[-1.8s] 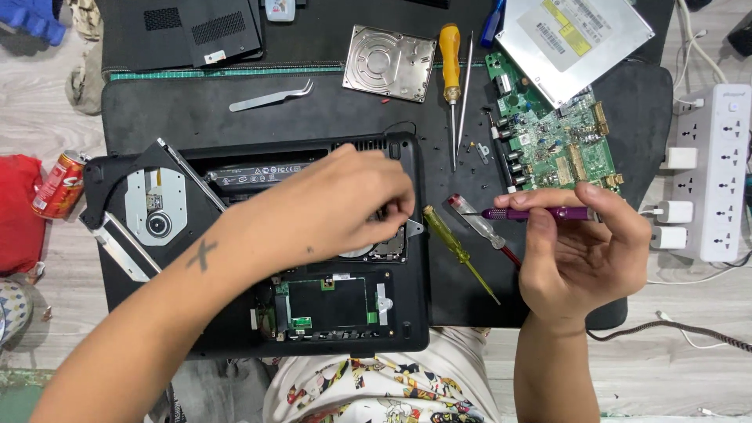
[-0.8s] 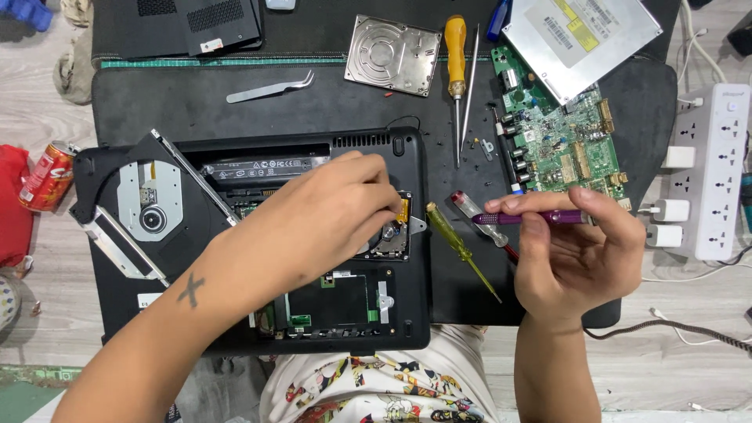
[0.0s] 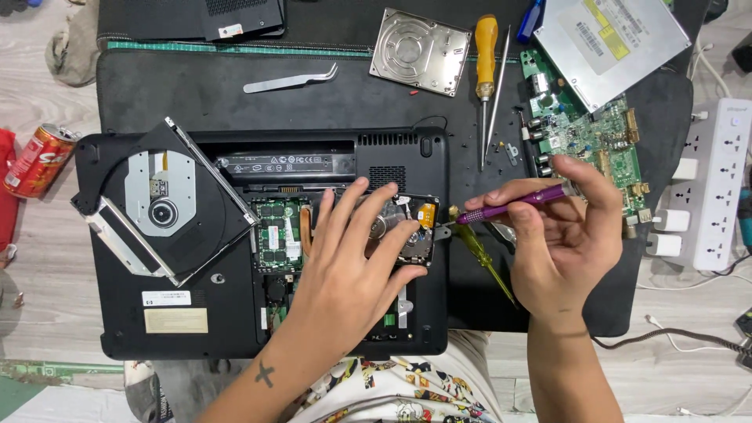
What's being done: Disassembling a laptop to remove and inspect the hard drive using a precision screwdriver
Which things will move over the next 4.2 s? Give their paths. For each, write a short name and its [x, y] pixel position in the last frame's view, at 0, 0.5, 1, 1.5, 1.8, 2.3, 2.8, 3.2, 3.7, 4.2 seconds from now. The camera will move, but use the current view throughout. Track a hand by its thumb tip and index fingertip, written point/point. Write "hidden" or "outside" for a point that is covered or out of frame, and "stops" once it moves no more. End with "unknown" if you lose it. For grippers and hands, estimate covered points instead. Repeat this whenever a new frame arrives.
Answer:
purple precision screwdriver: [512, 204] [499, 202] [503, 201] [500, 202] [498, 200] [493, 199] [494, 197] [499, 196] [496, 202] [492, 217]
right hand: [524, 200]/[557, 165] [507, 197]/[541, 157] [513, 188]/[548, 158] [509, 193]/[544, 157] [506, 193]/[540, 154] [503, 193]/[534, 157] [501, 187]/[534, 148] [510, 185]/[545, 152] [504, 194]/[540, 162] [495, 214]/[533, 189]

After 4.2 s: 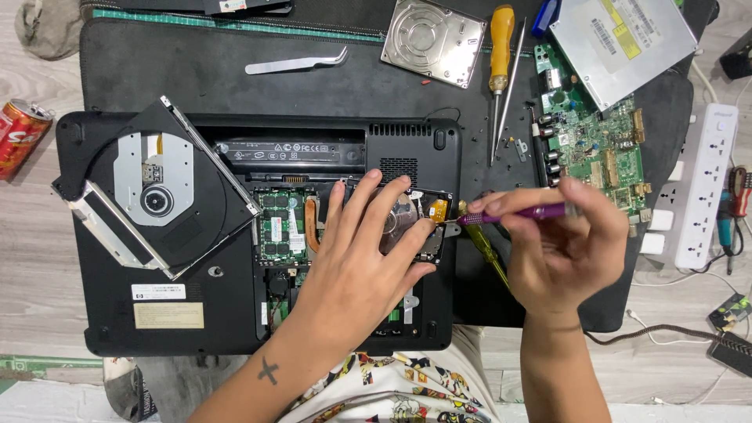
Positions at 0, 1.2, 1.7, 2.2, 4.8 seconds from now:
purple precision screwdriver: [517, 214] [470, 224] [480, 229] [475, 233] hidden
left hand: [428, 261]/[422, 226] [430, 262]/[425, 215] [430, 263]/[420, 220] [430, 264]/[420, 222] [425, 268]/[395, 196]
right hand: [518, 211]/[565, 187] [471, 241]/[456, 231] [448, 243]/[476, 225] [467, 259]/[464, 245] outside

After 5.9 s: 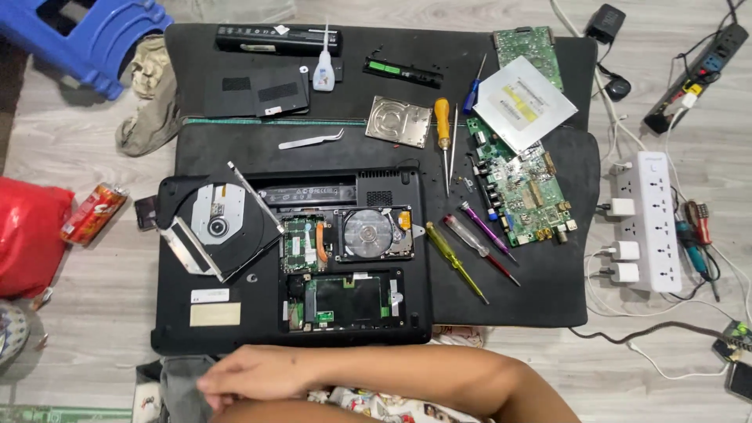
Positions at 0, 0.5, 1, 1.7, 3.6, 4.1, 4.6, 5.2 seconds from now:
silver metal hard drive cover: [398, 122] [398, 122] [398, 122] [402, 116] hidden [148, 92] [109, 79] [113, 90]
right hand: [200, 384]/[223, 410] [206, 397]/[249, 397] [292, 353]/[306, 345] [532, 206]/[532, 220] [607, 133]/[617, 123] [584, 98]/[591, 113] [607, 102]/[624, 111] [616, 101]/[632, 106]

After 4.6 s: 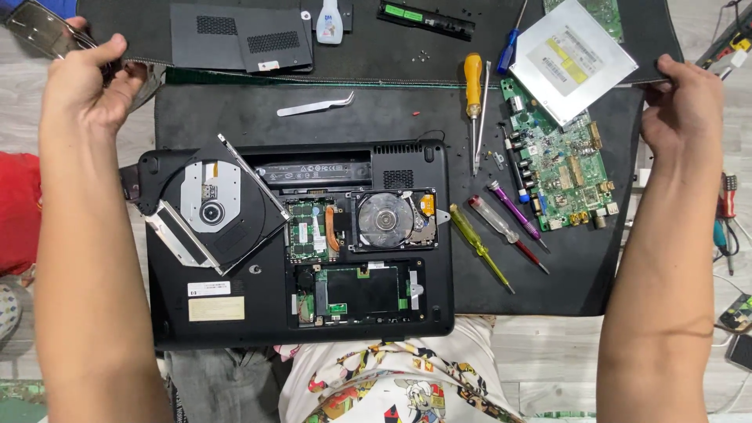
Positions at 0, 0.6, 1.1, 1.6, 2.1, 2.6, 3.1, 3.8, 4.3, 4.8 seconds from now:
silver metal hard drive cover: [56, 33] [64, 48] [70, 53] [265, 32] [400, 65] [402, 72] [408, 26] [461, 180] [426, 191] [463, 207]
left hand: [122, 47]/[84, 24] [121, 54]/[84, 31] [133, 64]/[92, 45] [223, 50]/[233, 17] [367, 71]/[403, 47] [369, 75]/[405, 54] [412, 65]/[429, 69] [429, 178]/[444, 150] [388, 186]/[404, 155] [419, 196]/[435, 163]
right hand: [656, 62]/[677, 74] [668, 60]/[688, 67] [650, 69]/[655, 57] [525, 74]/[528, 60] [440, 102]/[434, 94] [438, 96]/[436, 89] [479, 69]/[468, 38] [494, 191]/[508, 146] [468, 207]/[469, 158] [453, 243]/[485, 142]

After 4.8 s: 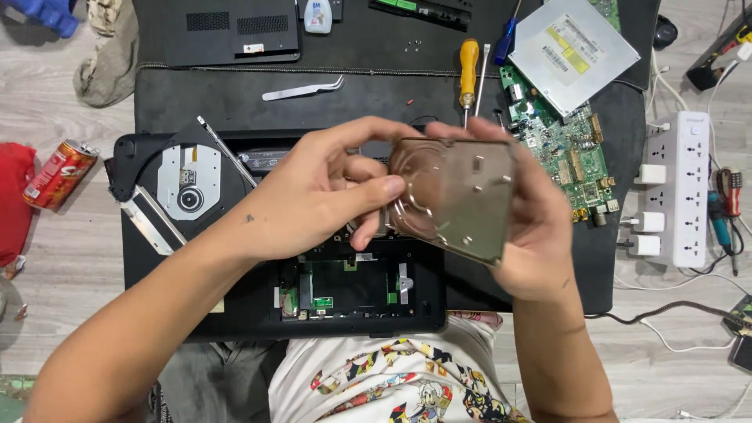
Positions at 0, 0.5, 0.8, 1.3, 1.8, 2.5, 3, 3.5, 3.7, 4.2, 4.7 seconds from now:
silver metal hard drive cover: [451, 197] [423, 259] [393, 300] [405, 294] [470, 243] [473, 227] [518, 246] [521, 247] [522, 243] [506, 242] [497, 249]
open hard drive with exposed platter: [382, 211] [382, 211] [382, 210] [365, 196] [365, 210] [370, 221] [373, 219] [386, 200] stops
left hand: [404, 186]/[423, 152] [400, 203]/[412, 154] [388, 256]/[400, 177] [379, 224]/[377, 140] [393, 217]/[369, 163] [302, 231]/[380, 181] [351, 252]/[389, 178] [374, 237]/[354, 151] [352, 232]/[348, 171] [361, 240]/[360, 202] [377, 241]/[363, 203]
right hand: [441, 237]/[477, 127] [467, 222]/[486, 160] [441, 257]/[435, 237] [414, 328]/[429, 266] [489, 267]/[503, 219] [468, 260]/[500, 221] [554, 271]/[549, 236] [548, 270]/[551, 238] [546, 266]/[559, 220] [528, 269]/[542, 201] [512, 274]/[513, 215]

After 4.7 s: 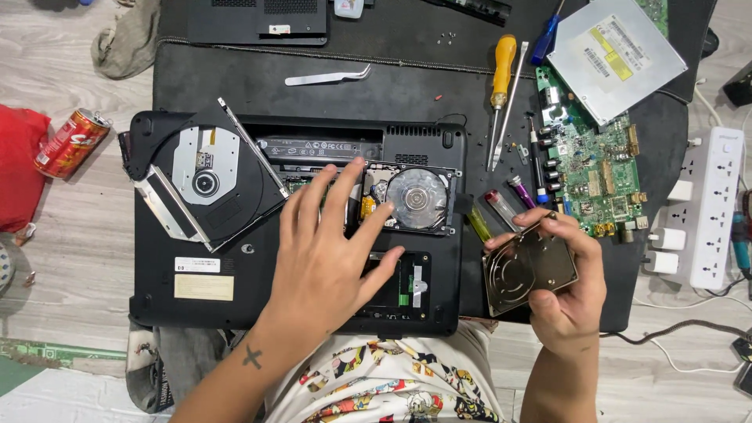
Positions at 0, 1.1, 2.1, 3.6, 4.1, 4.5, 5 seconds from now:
silver metal hard drive cover: [530, 266] [536, 261] [525, 265] [471, 233] [463, 231] stops
left hand: [399, 244]/[389, 204] [394, 237]/[383, 199] [379, 232]/[375, 206] [383, 205]/[388, 178] [388, 217]/[386, 195] [384, 221]/[388, 199] [390, 229]/[390, 199]
right hand: [543, 293]/[546, 229] [547, 294]/[567, 222] [533, 291]/[552, 220] [448, 241]/[441, 201] [439, 251]/[425, 200] [442, 254]/[430, 192] [443, 253]/[429, 194]

